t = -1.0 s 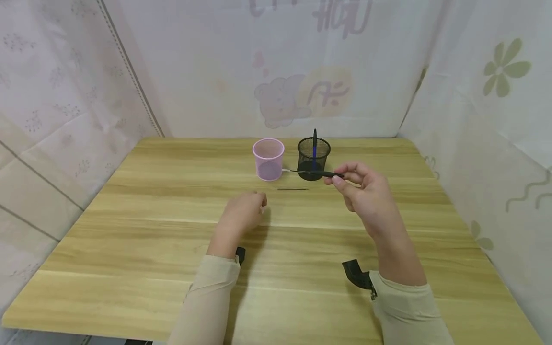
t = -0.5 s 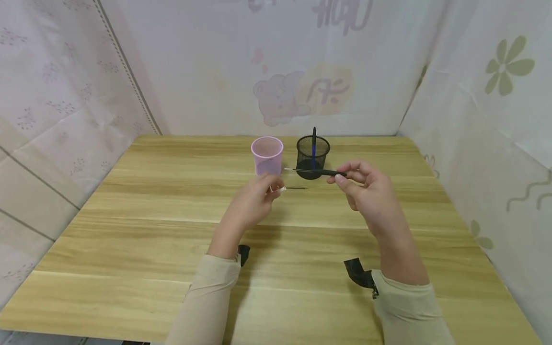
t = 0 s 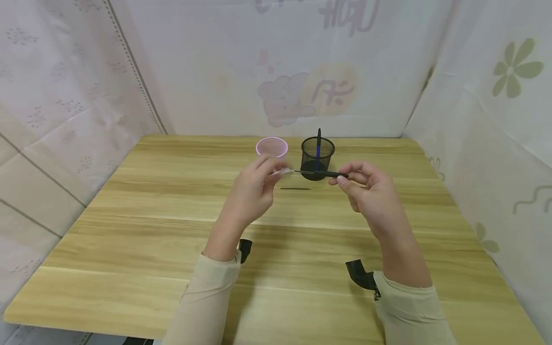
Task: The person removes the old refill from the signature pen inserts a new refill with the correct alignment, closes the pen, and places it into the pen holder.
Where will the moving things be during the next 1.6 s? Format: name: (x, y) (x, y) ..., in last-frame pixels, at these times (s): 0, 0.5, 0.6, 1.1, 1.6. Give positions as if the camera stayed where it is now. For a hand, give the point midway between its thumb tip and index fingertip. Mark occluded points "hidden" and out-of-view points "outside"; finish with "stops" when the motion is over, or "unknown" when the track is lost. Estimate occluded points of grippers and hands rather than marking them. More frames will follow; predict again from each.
white pen barrel: (281, 172) (281, 173) (284, 174) (298, 179) (302, 182)
left hand: (294, 172) (296, 172) (298, 173) (309, 179) (313, 177)
right hand: (348, 177) (344, 177) (341, 178) (336, 179) (340, 184)

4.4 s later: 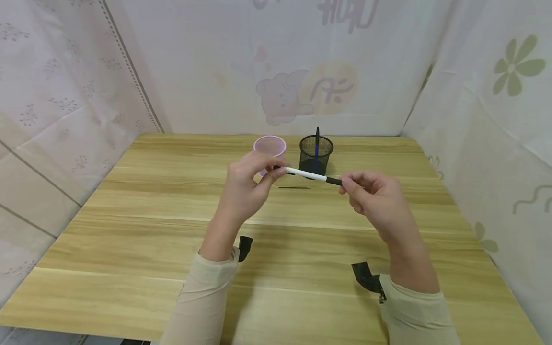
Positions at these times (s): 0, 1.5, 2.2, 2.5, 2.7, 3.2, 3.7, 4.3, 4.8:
black pen grip section with refill: (340, 182) (336, 178) (339, 180) (341, 181) (341, 182) (338, 182) (345, 173) (360, 137) (346, 138)
white pen barrel: (305, 173) (303, 173) (307, 175) (310, 176) (310, 178) (302, 184) (310, 188) (321, 143) (324, 140)
left hand: (295, 170) (288, 170) (257, 167) (265, 169) (276, 174) (293, 187) (303, 200) (294, 195) (288, 196)
right hand: (349, 184) (345, 179) (350, 183) (352, 182) (351, 182) (340, 183) (346, 173) (362, 135) (349, 137)

